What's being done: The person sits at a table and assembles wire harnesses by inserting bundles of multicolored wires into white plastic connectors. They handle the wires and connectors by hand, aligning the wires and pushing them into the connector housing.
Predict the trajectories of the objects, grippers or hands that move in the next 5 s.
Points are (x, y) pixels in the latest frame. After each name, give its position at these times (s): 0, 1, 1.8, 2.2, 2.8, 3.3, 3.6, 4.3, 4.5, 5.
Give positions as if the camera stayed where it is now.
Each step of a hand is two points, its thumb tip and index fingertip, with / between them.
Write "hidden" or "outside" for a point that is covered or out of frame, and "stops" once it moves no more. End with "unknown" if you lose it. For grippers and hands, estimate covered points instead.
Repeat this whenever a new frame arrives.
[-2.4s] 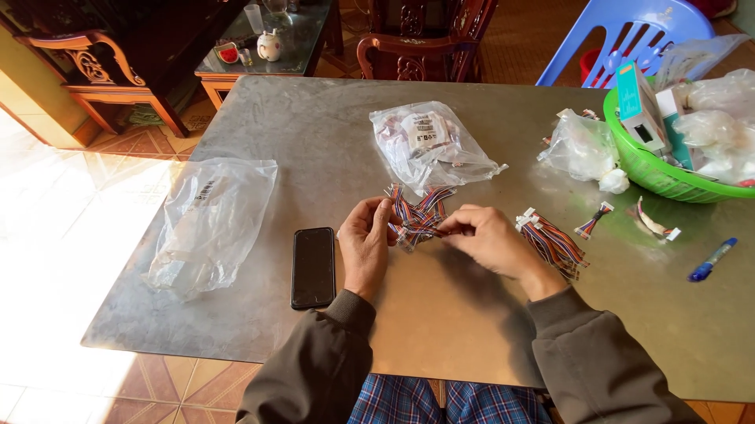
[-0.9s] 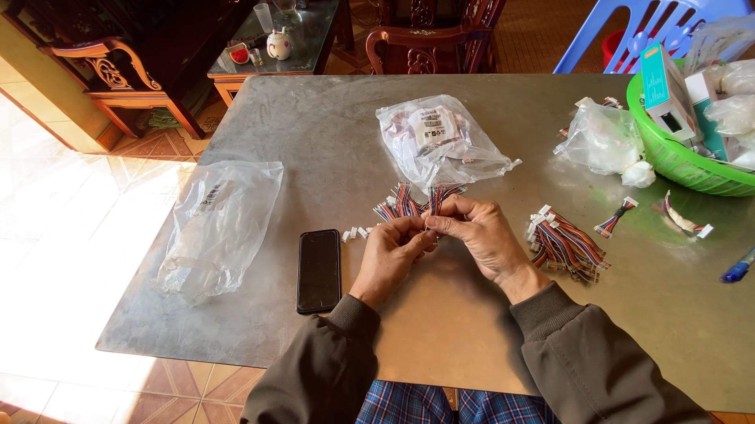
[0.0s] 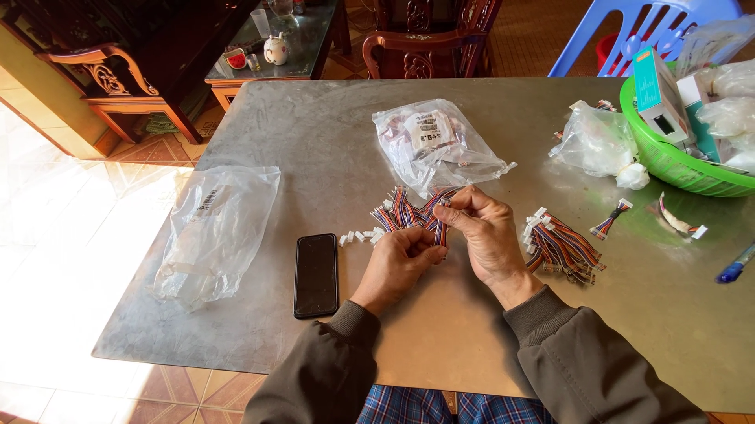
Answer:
multicolored wire bundle: (440, 224) (420, 209) (427, 212) (420, 209) (421, 209) (423, 211) (421, 210) (415, 208) stops
left hand: (442, 250)/(440, 250) (422, 227)/(423, 229) (427, 231)/(429, 232) (424, 228)/(425, 230) (424, 228)/(425, 229) (426, 230)/(426, 228) (424, 230)/(426, 228) (417, 224)/(419, 224) stops
right hand: (435, 207)/(443, 211) (420, 221)/(421, 217) (435, 209)/(437, 208) (420, 222)/(423, 219) (425, 220)/(427, 218) (422, 223)/(424, 217) (422, 221)/(423, 217) stops

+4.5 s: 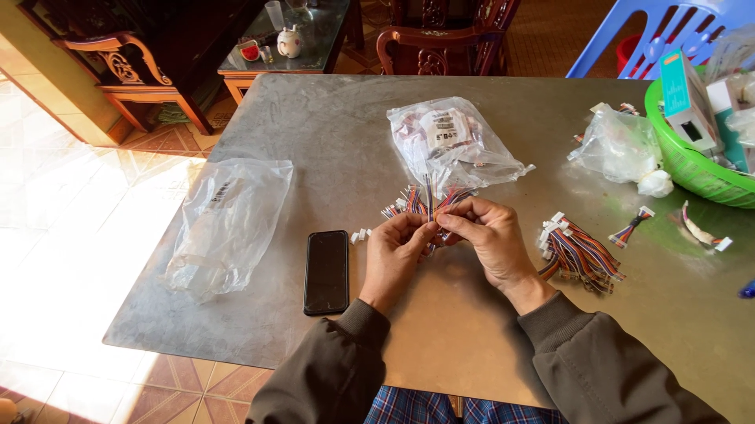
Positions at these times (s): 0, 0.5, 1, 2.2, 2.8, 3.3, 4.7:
multicolored wire bundle: (431, 206) (433, 205) (436, 204) (440, 206) (454, 212) (471, 201) (446, 210)
left hand: (435, 224)/(436, 224) (435, 224)/(436, 223) (436, 223)/(437, 221) (435, 223)/(440, 223) (446, 230)/(449, 230) (374, 238)/(380, 221) (434, 220)/(431, 219)
right hand: (436, 216)/(438, 214) (439, 217)/(441, 215) (440, 215)/(444, 214) (441, 217)/(445, 217) (444, 212)/(445, 208) (458, 202)/(460, 202) (437, 225)/(439, 221)

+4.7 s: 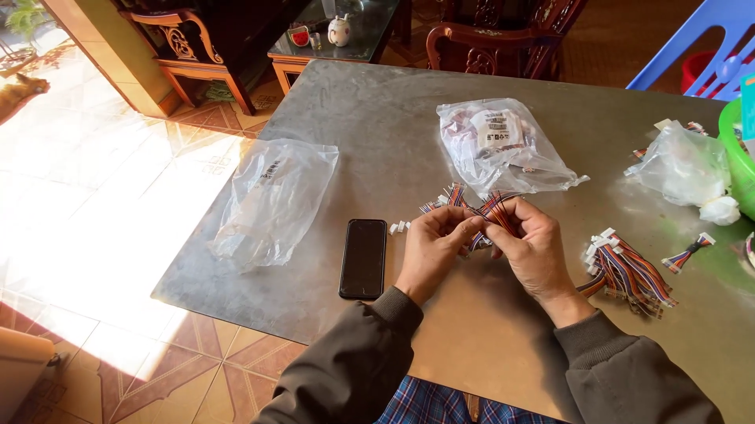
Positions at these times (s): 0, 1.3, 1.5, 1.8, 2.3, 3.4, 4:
left hand: (482, 220)/(477, 220) (480, 218)/(480, 217) (483, 219)/(482, 219) (480, 220)/(480, 219) (483, 220)/(483, 212) (474, 218)/(476, 205) (463, 206)/(467, 201)
right hand: (483, 226)/(486, 222) (487, 220)/(488, 221) (488, 220)/(492, 221) (487, 222)/(493, 224) (500, 211)/(506, 213) (496, 216)/(501, 214) (494, 217)/(497, 213)

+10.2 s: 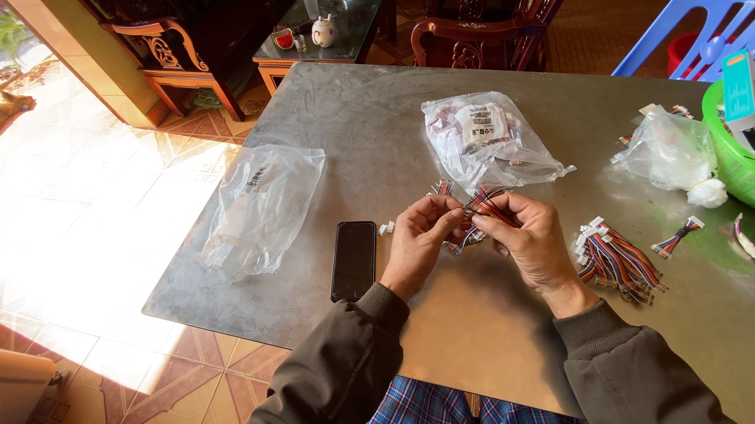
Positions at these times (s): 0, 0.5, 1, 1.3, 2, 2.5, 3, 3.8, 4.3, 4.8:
right hand: (474, 219)/(476, 214) (479, 215)/(481, 214) (481, 213)/(483, 215) (480, 213)/(482, 215) (484, 214)/(484, 213) (489, 214)/(491, 217) (490, 215)/(494, 219) (490, 216)/(491, 218) (485, 214)/(485, 214) (487, 214)/(487, 214)

